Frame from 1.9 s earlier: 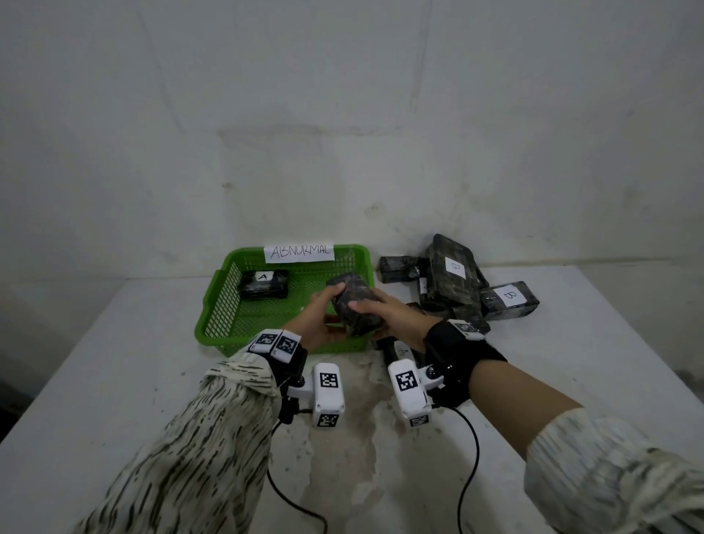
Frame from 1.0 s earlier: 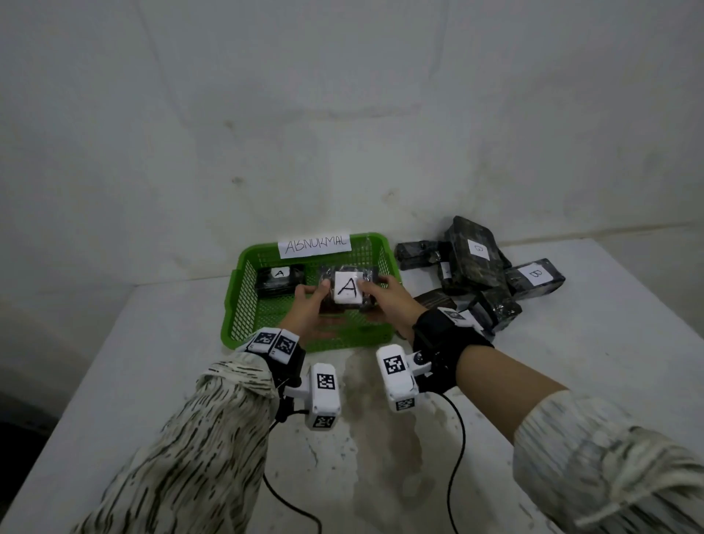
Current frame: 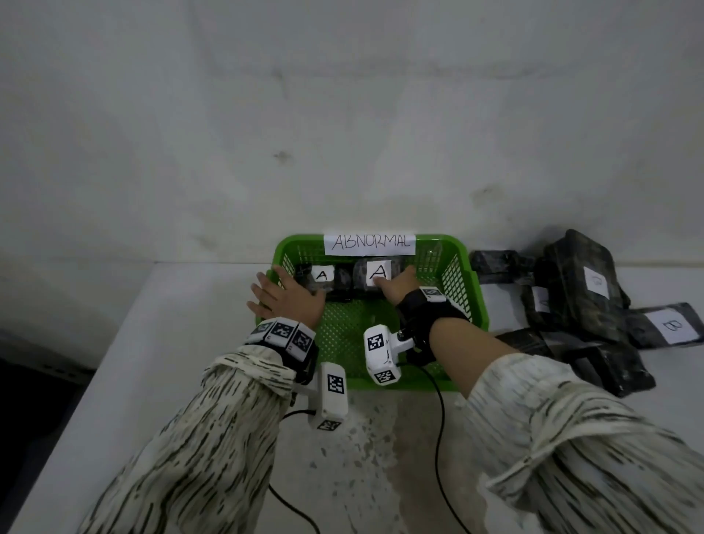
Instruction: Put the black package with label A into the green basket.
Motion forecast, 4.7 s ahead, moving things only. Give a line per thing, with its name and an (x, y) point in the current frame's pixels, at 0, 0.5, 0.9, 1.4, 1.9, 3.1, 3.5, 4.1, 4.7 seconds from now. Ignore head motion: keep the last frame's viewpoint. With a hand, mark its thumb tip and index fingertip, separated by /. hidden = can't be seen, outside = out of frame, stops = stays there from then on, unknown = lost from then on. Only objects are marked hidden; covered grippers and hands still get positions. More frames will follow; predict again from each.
black package with label A: (494, 265) (494, 265) (484, 265) (473, 266) (482, 246) (463, 345) (460, 347) (468, 322) (461, 341)
left hand: (321, 289)/(273, 266) (349, 286)/(306, 259) (462, 272)/(433, 251) (476, 282)/(460, 261) (479, 280)/(463, 262) (476, 355)/(447, 331) (477, 350)/(471, 336) (471, 344)/(448, 319) (461, 318)/(449, 323)
right hand: (375, 278)/(409, 273) (410, 246)/(419, 239) (483, 272)/(497, 249) (483, 279)/(479, 251) (484, 257)/(502, 237) (492, 331)/(477, 322) (494, 332)/(480, 330) (483, 342)/(482, 318) (484, 354)/(487, 307)

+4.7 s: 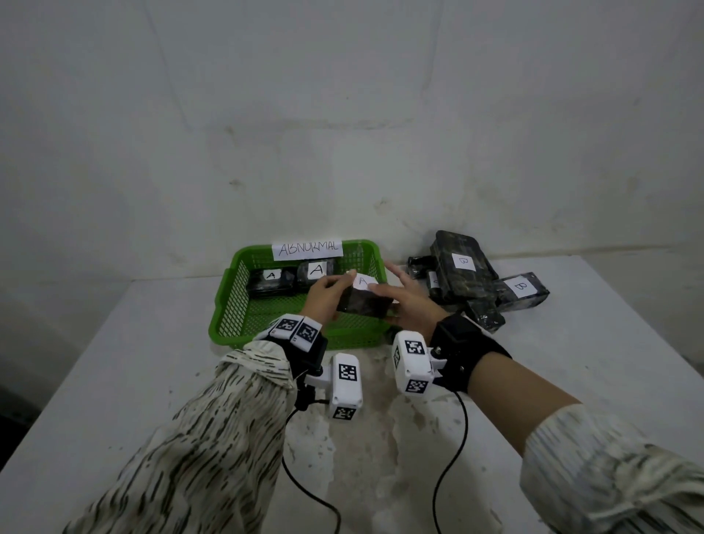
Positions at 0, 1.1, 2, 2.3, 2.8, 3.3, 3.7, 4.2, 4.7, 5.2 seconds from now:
left hand: (353, 269)/(351, 280) (361, 277)/(353, 268) (355, 280)/(355, 276) (361, 285)/(353, 283) (355, 284)/(341, 277) (354, 312)/(350, 278) (358, 300)/(344, 297) (356, 280)/(356, 284) (354, 290)/(355, 282) (341, 270)/(367, 292)
right hand: (368, 289)/(374, 265) (372, 271)/(357, 281) (358, 288)/(376, 279) (364, 283)/(377, 283) (363, 294)/(371, 280) (385, 265)/(372, 298) (364, 278)/(362, 301) (367, 285)/(366, 281) (349, 298)/(357, 268) (354, 287)/(360, 284)

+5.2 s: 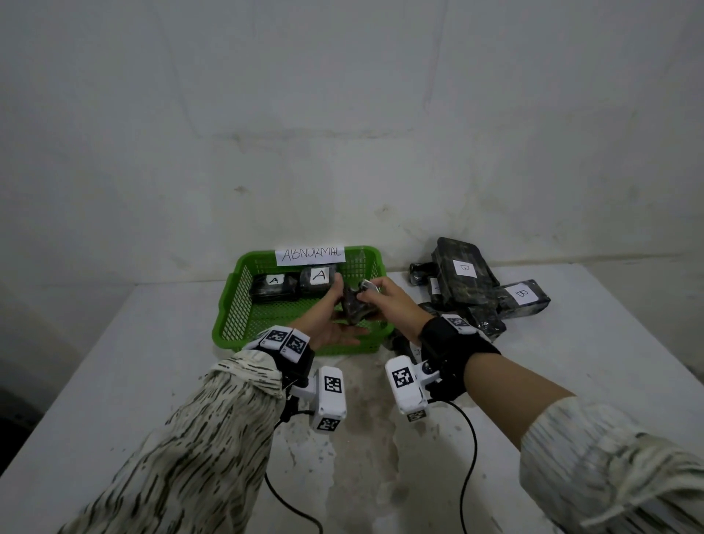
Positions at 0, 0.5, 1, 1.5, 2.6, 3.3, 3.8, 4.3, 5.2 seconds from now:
black package with label A: (360, 302) (354, 300) (366, 306) (354, 294) (340, 291) (352, 272) stops
left hand: (344, 275)/(369, 297) (346, 283)/(361, 297) (357, 297)/(347, 284) (344, 288)/(345, 297) (326, 282)/(340, 293) (259, 282)/(229, 271) (272, 291)/(244, 282) (273, 285)/(248, 268) (398, 308)/(378, 284)
right hand: (356, 292)/(362, 289) (359, 287)/(346, 293) (374, 283)/(365, 312) (362, 287)/(356, 305) (345, 292)/(360, 283) (347, 266)/(354, 281) (352, 267)/(340, 285) (353, 272)/(359, 275) (432, 288)/(420, 273)

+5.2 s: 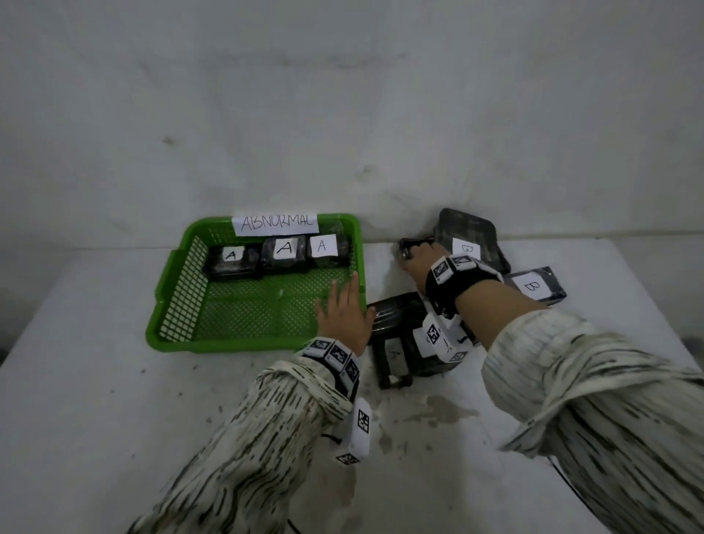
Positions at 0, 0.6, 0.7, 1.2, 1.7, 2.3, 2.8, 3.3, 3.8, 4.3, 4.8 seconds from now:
black package with label A: hidden hidden (425, 265) (385, 267) (332, 317) (327, 359) (324, 358) (310, 329) (321, 285) (294, 301) (299, 298)
left hand: (373, 302)/(352, 270) (368, 304)/(352, 271) (371, 303)/(352, 270) (366, 279)/(360, 253) (316, 306)/(318, 300) (315, 344)/(311, 354) (312, 353)/(304, 344) (307, 338)/(298, 318) (290, 282)/(304, 287) (287, 286)/(282, 268) (293, 294)/(291, 258)
right hand: (420, 274)/(408, 252) (419, 271)/(413, 246) (418, 264)/(419, 236) (385, 238)/(404, 236) (345, 300)/(345, 321) (322, 336)/(335, 345) (327, 353)/(322, 352) (324, 322)/(318, 318) (316, 315)/(333, 255) (317, 282)/(328, 272) (300, 283)/(293, 277)

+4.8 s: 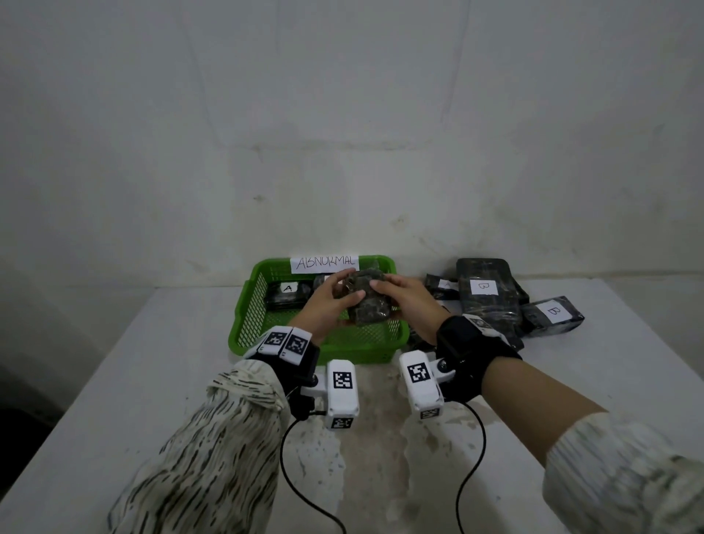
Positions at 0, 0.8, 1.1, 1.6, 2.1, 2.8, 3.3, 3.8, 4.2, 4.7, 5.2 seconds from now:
black package with label A: (367, 296) (363, 291) (367, 298) (364, 295) (359, 290) (361, 298) (354, 298) (363, 293) (374, 296) (381, 293) (368, 293)
left hand: (363, 293)/(358, 271) (353, 303)/(348, 276) (352, 302)/(364, 280) (359, 290)/(363, 261) (345, 297)/(333, 282) (354, 291)/(351, 273) (340, 269)/(350, 283) (356, 286)/(354, 278) (363, 292)/(366, 269) (369, 296)/(374, 280) (360, 289)/(357, 285)
right hand: (370, 283)/(363, 281) (367, 278)/(360, 268) (366, 291)/(370, 277) (361, 305)/(360, 279) (377, 286)/(364, 276) (359, 308)/(359, 283) (354, 303)/(352, 273) (361, 296)/(360, 285) (390, 276)/(371, 293) (393, 274)/(378, 293) (371, 287)/(369, 287)

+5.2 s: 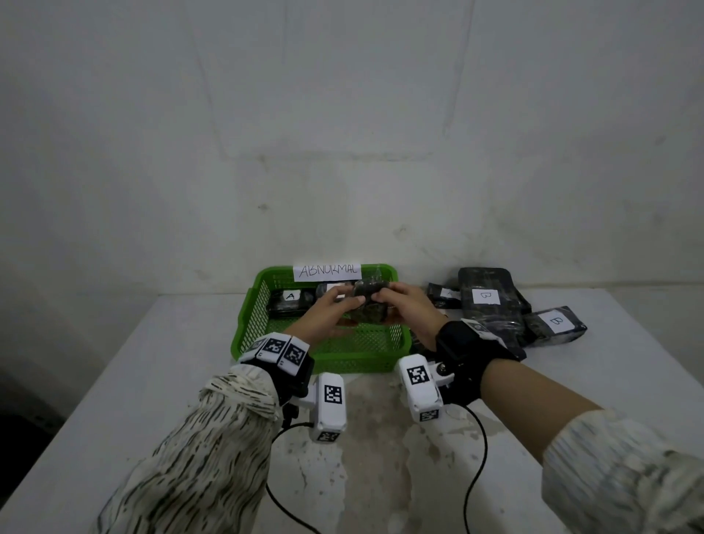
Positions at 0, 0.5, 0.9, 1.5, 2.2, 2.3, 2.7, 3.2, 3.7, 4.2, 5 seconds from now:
black package with label A: (371, 302) (361, 304) (352, 318) (313, 308) (276, 324) stops
black package with white label: (443, 295) (443, 295) (443, 295) (443, 295) (443, 295) (443, 295) (443, 295) (443, 295) (433, 292) (432, 304) (402, 280)
left hand: (362, 298)/(359, 294) (370, 335)/(361, 277) (352, 336)/(363, 289) (254, 317)/(247, 298) (246, 329)/(241, 326) (246, 329)/(241, 327) (252, 332)/(231, 316) (368, 305)/(350, 290) (412, 302)/(389, 289) (403, 307)/(388, 287) (393, 277)/(391, 273)
right hand: (373, 295)/(371, 296) (365, 302)/(367, 290) (357, 302)/(363, 297) (318, 305)/(317, 318) (286, 317)/(291, 320) (289, 320)/(293, 321) (307, 296)/(308, 303) (407, 291)/(414, 284) (431, 296)/(433, 285) (436, 299)/(436, 291) (392, 290)/(398, 286)

